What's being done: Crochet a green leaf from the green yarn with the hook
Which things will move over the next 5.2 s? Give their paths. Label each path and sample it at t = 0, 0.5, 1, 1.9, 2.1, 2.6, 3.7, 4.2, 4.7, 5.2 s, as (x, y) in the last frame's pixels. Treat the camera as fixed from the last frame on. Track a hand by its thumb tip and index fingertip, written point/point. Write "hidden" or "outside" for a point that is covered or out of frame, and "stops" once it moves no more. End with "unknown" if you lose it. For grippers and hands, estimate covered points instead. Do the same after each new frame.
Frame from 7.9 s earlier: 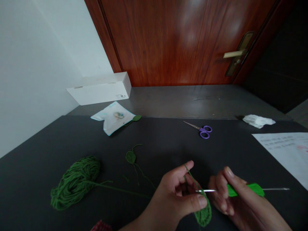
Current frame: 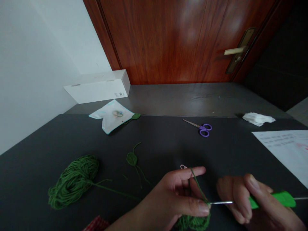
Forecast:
green-handled crochet hook: (269, 201) (272, 212) (276, 224) (254, 196) (250, 190) (259, 195) hidden hidden (269, 230) (240, 185)
green crochet leaf in progress: (196, 220) (196, 219) (194, 220) (198, 222) (201, 218) (198, 227) (192, 227) (197, 229) (196, 229) (203, 205)
left hand: (218, 220)/(209, 172) (216, 217)/(207, 172) (216, 222)/(207, 173) (221, 229)/(207, 175) (222, 226)/(205, 170) outside/(211, 182) outside/(214, 187) outside/(223, 204) outside/(216, 188) (221, 223)/(194, 160)

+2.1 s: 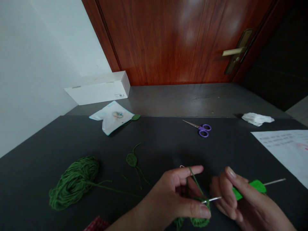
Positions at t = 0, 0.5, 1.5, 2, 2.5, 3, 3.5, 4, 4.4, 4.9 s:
green-handled crochet hook: (248, 189) (256, 194) hidden hidden (267, 229) (238, 184) (235, 184) (236, 182) (260, 195) (264, 221)
green crochet leaf in progress: (200, 218) (196, 226) (191, 227) (196, 228) (195, 229) (202, 205) (201, 203) (198, 198) (194, 190) (193, 188)
left hand: (220, 225)/(204, 170) outside/(210, 182) outside/(213, 187) outside/(222, 204) outside/(215, 188) (219, 222)/(194, 160) (217, 218)/(193, 160) (207, 197)/(193, 156) (205, 194)/(189, 156) (201, 189)/(187, 154)
right hand: (224, 171)/(230, 211) (231, 174)/(233, 215) unknown

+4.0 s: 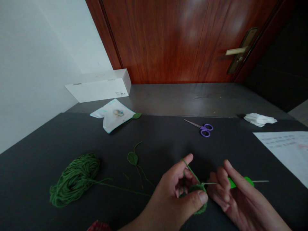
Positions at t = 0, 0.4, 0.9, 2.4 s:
green-handled crochet hook: (239, 183) (264, 196) (269, 223) (248, 186)
green crochet leaf in progress: (200, 198) (195, 190) (195, 188) (199, 209)
left hand: (209, 197)/(194, 156) (208, 194)/(191, 155) (203, 189)/(189, 153) (211, 197)/(197, 158)
right hand: (225, 163)/(224, 185) (243, 174)/(233, 206) (258, 212)/(234, 223) (229, 165)/(226, 196)

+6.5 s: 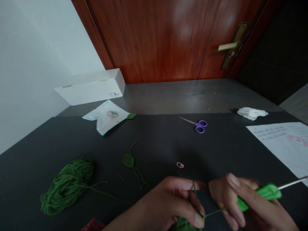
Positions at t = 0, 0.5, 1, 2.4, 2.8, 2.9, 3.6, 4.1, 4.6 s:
green-handled crochet hook: (257, 197) (252, 193) (231, 182) hidden (219, 221) (218, 219) (217, 217) (242, 185) (252, 190)
green crochet leaf in progress: (189, 225) (188, 222) (190, 221) (186, 227) (181, 227) (180, 227) (182, 225) (194, 221) (194, 215)
left hand: outside/(216, 209) (208, 228)/(207, 184) (211, 219)/(197, 170) outside/(220, 200) outside/(213, 185) outside/(211, 184) outside/(206, 179) (213, 226)/(200, 165) (209, 218)/(191, 161)
right hand: (224, 176)/outside (224, 173)/(230, 221) (212, 165)/(223, 200) unknown

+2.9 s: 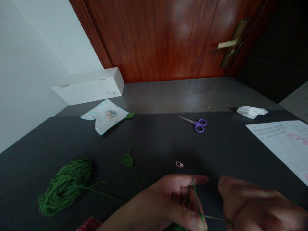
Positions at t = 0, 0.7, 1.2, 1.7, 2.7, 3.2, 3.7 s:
green-handled crochet hook: (219, 219) (218, 217) (243, 185) (253, 189) (241, 179) (257, 191) hidden
green crochet leaf in progress: (180, 228) (182, 226) (194, 221) (194, 215) (196, 210) (192, 207) (193, 212)
left hand: outside/(211, 184) outside/(206, 179) (214, 226)/(200, 165) (209, 218)/(191, 160) (207, 202)/(194, 158) (204, 197)/(194, 158) (208, 204)/(194, 161)
right hand: outside (258, 227)/outside (231, 171)/(218, 204) (225, 170)/(226, 214) (219, 161)/(225, 196) (229, 171)/(223, 208) unknown

